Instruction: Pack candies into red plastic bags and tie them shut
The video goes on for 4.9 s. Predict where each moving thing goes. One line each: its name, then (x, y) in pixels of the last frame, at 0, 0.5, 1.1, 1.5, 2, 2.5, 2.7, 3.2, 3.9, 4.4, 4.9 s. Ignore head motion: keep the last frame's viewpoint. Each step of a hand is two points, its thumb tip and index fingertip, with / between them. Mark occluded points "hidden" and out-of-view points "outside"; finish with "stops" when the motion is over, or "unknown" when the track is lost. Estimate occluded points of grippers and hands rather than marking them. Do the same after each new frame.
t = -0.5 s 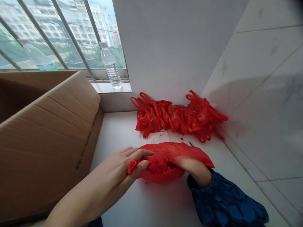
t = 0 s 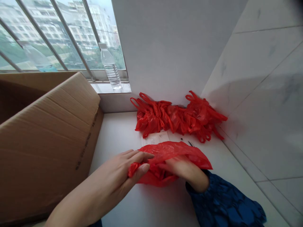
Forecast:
red plastic bag: (166, 164) (164, 165) (161, 167) (161, 167) (159, 161) (163, 161) (164, 160) (162, 146) (160, 169) (159, 158) (157, 161)
red candy with black emblem: hidden (160, 160) (161, 153) (160, 155) (163, 149) hidden hidden hidden hidden hidden hidden
left hand: (150, 166)/(159, 161) (153, 159)/(161, 162) (153, 150)/(151, 156) (151, 150)/(149, 158) (142, 140)/(144, 144) unknown

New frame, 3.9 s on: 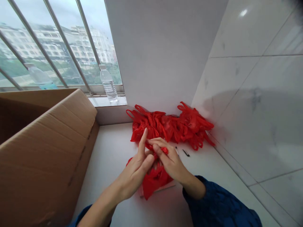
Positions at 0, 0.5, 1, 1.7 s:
red plastic bag: (154, 177) (154, 166) (152, 170) (149, 165)
right hand: (154, 146)/(145, 143) (159, 149)/(157, 148) (161, 156)/(172, 161) (169, 162)/(167, 141)

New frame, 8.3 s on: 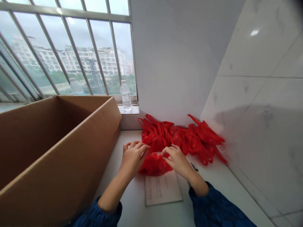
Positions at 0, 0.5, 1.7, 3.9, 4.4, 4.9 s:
red plastic bag: (154, 163) (157, 162) (160, 160) (176, 177) (170, 175) (171, 176)
left hand: (147, 150)/(151, 149) (146, 153)/(149, 154) (147, 150)/(147, 144) (149, 178)/(150, 188) (147, 177)/(148, 186) (148, 174)/(145, 183)
right hand: (164, 157)/(162, 157) (171, 156)/(168, 155) (180, 154)/(180, 146) (186, 176)/(177, 169) unknown

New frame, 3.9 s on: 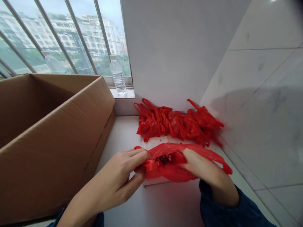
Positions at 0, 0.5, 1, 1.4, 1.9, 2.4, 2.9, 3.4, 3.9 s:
red plastic bag: (173, 163) (166, 162) (168, 162) (163, 160) (163, 158) stops
red and white candy packet: hidden hidden (163, 155) (160, 142) (160, 146) (161, 142) (160, 140) (159, 139) (169, 157)
left hand: (144, 167)/(145, 176) (142, 165)/(143, 174) (142, 162)/(140, 171) (155, 149)/(150, 148) (151, 146)/(148, 153) (157, 149)/(150, 156) (153, 148)/(148, 153) (152, 141)/(145, 154) (143, 150)/(152, 142)

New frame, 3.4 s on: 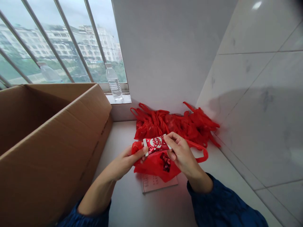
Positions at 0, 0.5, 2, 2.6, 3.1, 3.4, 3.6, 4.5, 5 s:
red plastic bag: (159, 164) (158, 162) (162, 168) (163, 164) (159, 160) (161, 169) (163, 170) (161, 167) (160, 169)
red and white candy packet: (156, 144) (166, 161) hidden hidden hidden hidden hidden hidden hidden
left hand: (149, 147)/(142, 160) (139, 156)/(148, 148) (143, 165)/(147, 149) (132, 167)/(124, 156) (132, 135)/(140, 137) (151, 145)/(164, 152) (165, 160)/(162, 147) (157, 149)/(156, 147) (156, 146)/(163, 148)
right hand: (165, 135)/(167, 142) (170, 150)/(174, 155) (173, 157)/(168, 157) (208, 158)/(218, 167) (180, 134)/(180, 127) (151, 160)/(154, 135) (164, 138)/(154, 139) (158, 150)/(158, 144) (158, 152)/(170, 156)

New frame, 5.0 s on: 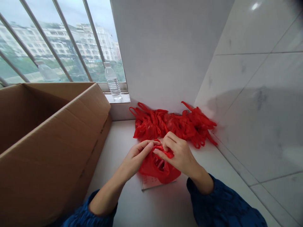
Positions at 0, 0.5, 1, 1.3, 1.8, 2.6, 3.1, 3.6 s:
red plastic bag: (159, 165) (154, 157) (146, 158) (150, 158) (152, 163) (150, 166) stops
left hand: (154, 144)/(161, 145) (139, 135)/(142, 137) (131, 136)/(127, 129) (146, 152)/(144, 148) (150, 157)/(148, 143) (152, 160)/(150, 149) (152, 160)/(150, 150) (154, 161)/(152, 145)
right hand: (156, 149)/(168, 153) (172, 151)/(187, 157) (174, 150)/(178, 155) (158, 167)/(158, 141) (152, 165)/(154, 143) unknown

